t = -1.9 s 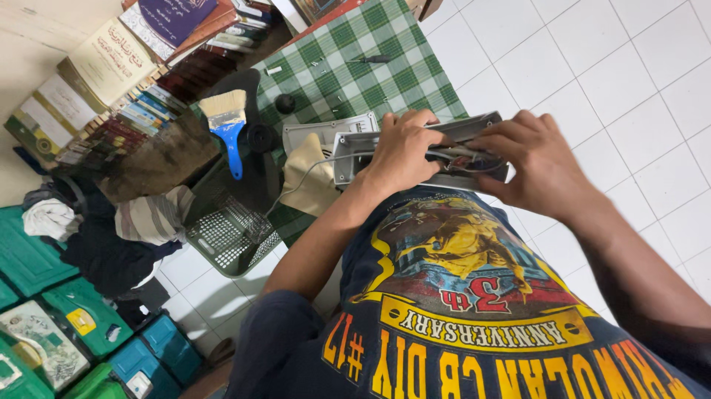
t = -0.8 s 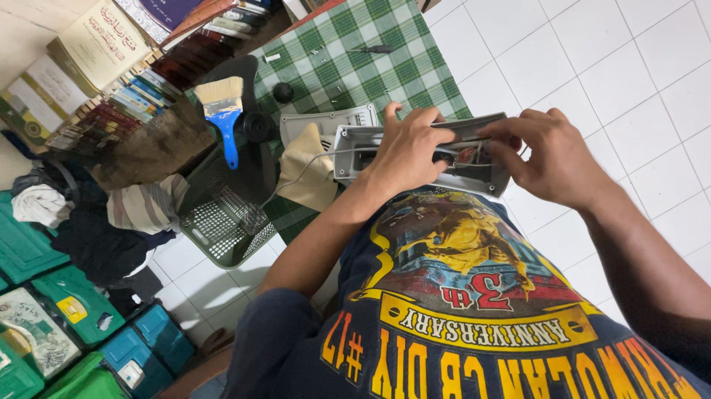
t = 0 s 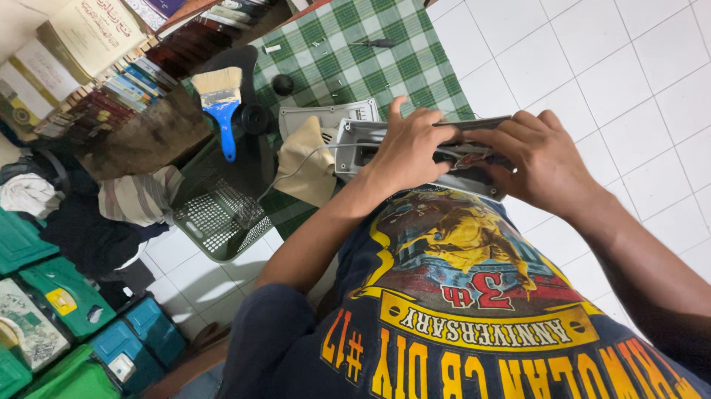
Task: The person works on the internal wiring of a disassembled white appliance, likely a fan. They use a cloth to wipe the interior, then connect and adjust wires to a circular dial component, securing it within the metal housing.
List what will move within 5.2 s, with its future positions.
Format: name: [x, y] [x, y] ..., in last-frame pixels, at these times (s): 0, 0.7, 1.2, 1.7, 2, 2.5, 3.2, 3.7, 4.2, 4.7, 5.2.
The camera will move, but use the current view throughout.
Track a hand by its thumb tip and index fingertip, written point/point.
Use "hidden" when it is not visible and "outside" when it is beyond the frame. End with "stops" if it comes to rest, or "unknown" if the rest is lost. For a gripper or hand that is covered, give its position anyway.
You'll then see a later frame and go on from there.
circuit board with coloured wires: [467, 158] [471, 163] [472, 161] [467, 168] [468, 172] [459, 170] [468, 172] stops
left hand: [449, 164]/[458, 134] [452, 169]/[439, 154] [450, 164]/[438, 160] [442, 166]/[433, 166] [440, 166]/[435, 164] [442, 172]/[436, 169] [446, 174]/[441, 169] [442, 172]/[438, 167] [449, 174]/[444, 165] stops
right hand: [488, 172]/[478, 141] [505, 165]/[503, 152] [504, 159]/[502, 148] [503, 177]/[495, 163] [503, 187]/[498, 175] [471, 176]/[490, 168] [480, 161]/[483, 153] [477, 185]/[474, 158] [496, 188]/[482, 156] [500, 191]/[481, 155] [500, 187]/[489, 166]

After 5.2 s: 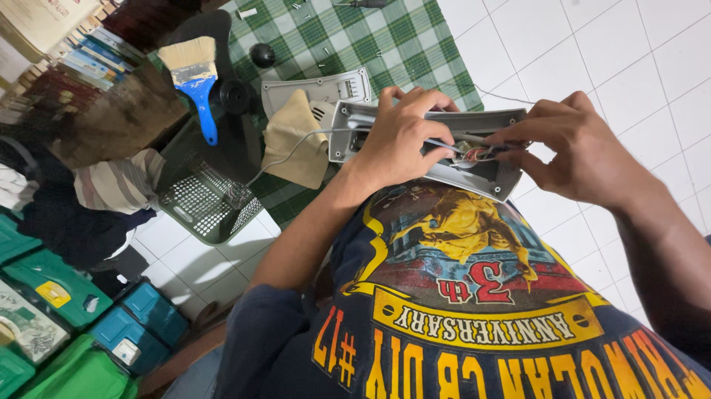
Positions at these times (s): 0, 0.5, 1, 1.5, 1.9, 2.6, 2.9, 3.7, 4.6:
grey plastic appliance housing: [428, 146] [427, 147] [426, 144] [431, 144] [434, 141] [439, 141] [444, 141] [439, 142] [432, 143]
circuit board with coloured wires: [473, 152] [472, 149] [473, 148] [471, 151] [475, 148] [481, 146] [485, 142] [481, 151] [460, 146]
right hand: [506, 166]/[494, 144] [506, 150]/[493, 136] [505, 150]/[497, 131] [509, 146]/[507, 130] [511, 157]/[507, 139] [516, 154]/[514, 139] [520, 139]/[523, 122] [519, 154]/[517, 150] [476, 163]/[479, 145]

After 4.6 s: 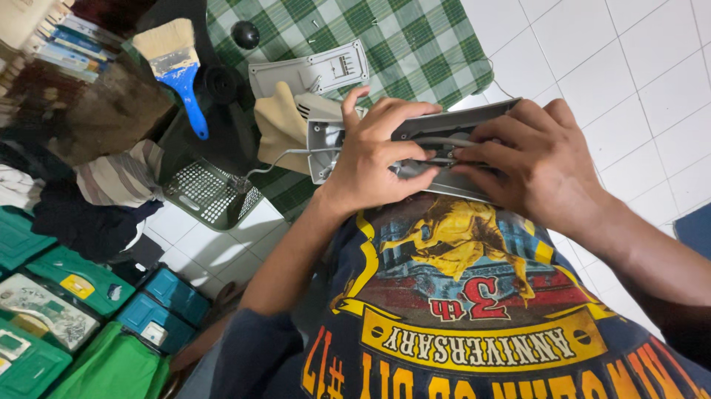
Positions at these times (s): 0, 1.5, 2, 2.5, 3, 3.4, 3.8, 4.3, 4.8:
circuit board with coloured wires: [444, 154] [463, 157] [464, 154] [468, 153] [465, 152] [462, 153] [468, 147] [458, 121] [447, 123]
left hand: [430, 170]/[417, 166] [446, 168]/[435, 166] [456, 181]/[434, 166] [458, 174]/[449, 146] [458, 179]/[438, 136] [456, 172]/[442, 141] [444, 172]/[429, 146] [419, 156]/[426, 127] [439, 157]/[425, 137]
right hand: [464, 172]/[465, 153] [510, 160]/[493, 148] [502, 168]/[496, 140] [504, 168]/[494, 145] [499, 160]/[490, 134] [496, 160]/[488, 135] [478, 175]/[482, 128] [475, 153]/[477, 143] [467, 153]/[473, 144]

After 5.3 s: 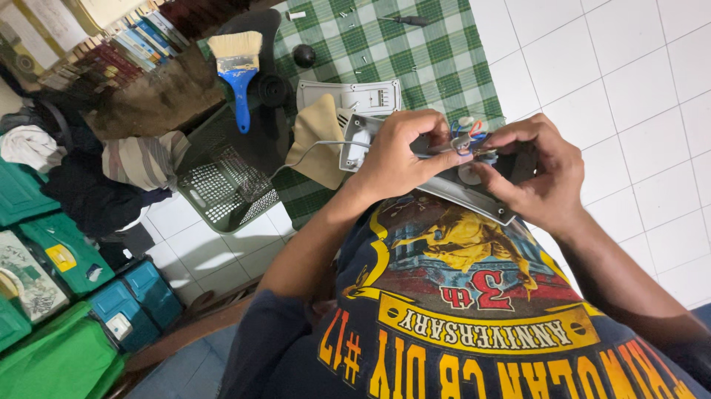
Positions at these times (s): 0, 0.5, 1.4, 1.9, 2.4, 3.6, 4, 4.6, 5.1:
circuit board with coloured wires: [467, 140] [472, 165] [485, 199] stops
left hand: [465, 155]/[439, 144] [454, 183]/[443, 170] [468, 195]/[463, 176] [464, 193]/[468, 152] [467, 193]/[466, 169] [460, 199]/[465, 181] stops
right hand: [481, 166]/[499, 142] [490, 162]/[494, 138] [504, 202]/[504, 182] [494, 200]/[503, 195] [496, 200]/[503, 199] [503, 176]/[499, 164] [503, 183]/[500, 172] [503, 184]/[504, 175] [495, 181]/[490, 166]

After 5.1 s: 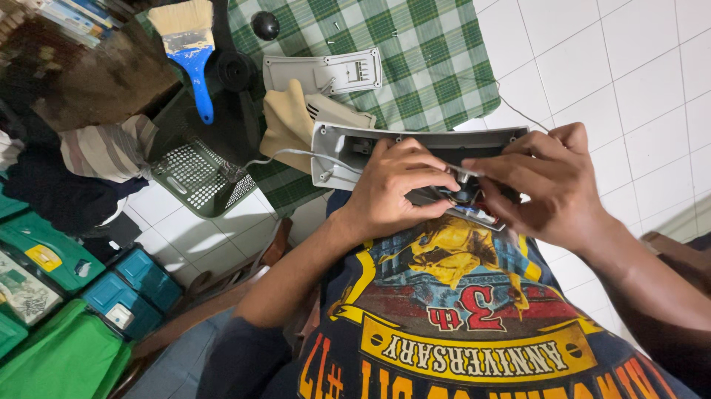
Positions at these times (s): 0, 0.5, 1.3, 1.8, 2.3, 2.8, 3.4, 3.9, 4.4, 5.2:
circuit board with coloured wires: [467, 206] [471, 208] [474, 207] [476, 206] [475, 208] [476, 209] [475, 211] [475, 210] [467, 211] [463, 189]
left hand: [448, 206]/[450, 189] [447, 206]/[451, 190] [447, 204]/[450, 189] [449, 207]/[454, 191] [450, 209]/[448, 201] [450, 208]/[445, 206] [449, 210]/[444, 204] [449, 211]/[444, 206] [446, 198]/[447, 183] [448, 179]/[441, 167]
right hand: [482, 183]/[475, 170] [498, 174]/[499, 171] [480, 188]/[483, 177] [490, 189]/[495, 182] [489, 192]/[489, 182] [496, 182]/[493, 184] [496, 206]/[490, 193] [495, 193]/[492, 173] [483, 211]/[489, 177] [483, 209]/[498, 199]

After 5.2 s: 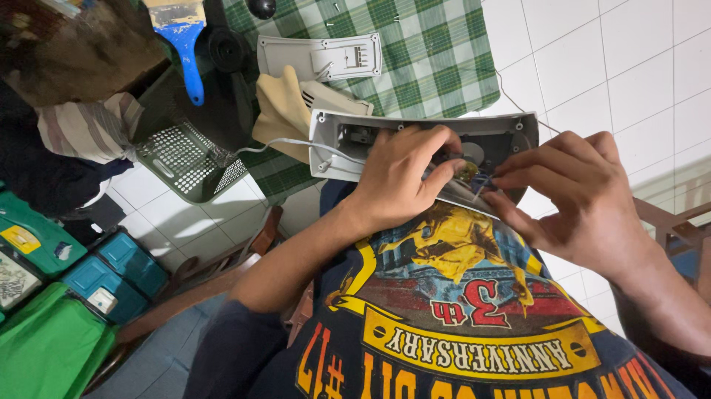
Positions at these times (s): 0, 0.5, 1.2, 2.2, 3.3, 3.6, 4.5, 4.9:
grey plastic appliance housing: [423, 155] [424, 155] [424, 153] [428, 158] [430, 163] [430, 166] [437, 162] [436, 159]
left hand: [459, 166]/[452, 153] [456, 153]/[444, 152] [451, 156]/[446, 149] [446, 159]/[444, 155] [433, 164]/[449, 157] [435, 168]/[452, 165] [450, 167]/[459, 164] [451, 161]/[459, 161]
right hand: [492, 199]/[509, 189] [488, 202]/[514, 190] [483, 204]/[484, 175] [488, 198]/[494, 161] [472, 172]/[486, 160] [472, 169]/[503, 180] [487, 209]/[491, 185] [493, 202]/[497, 186]

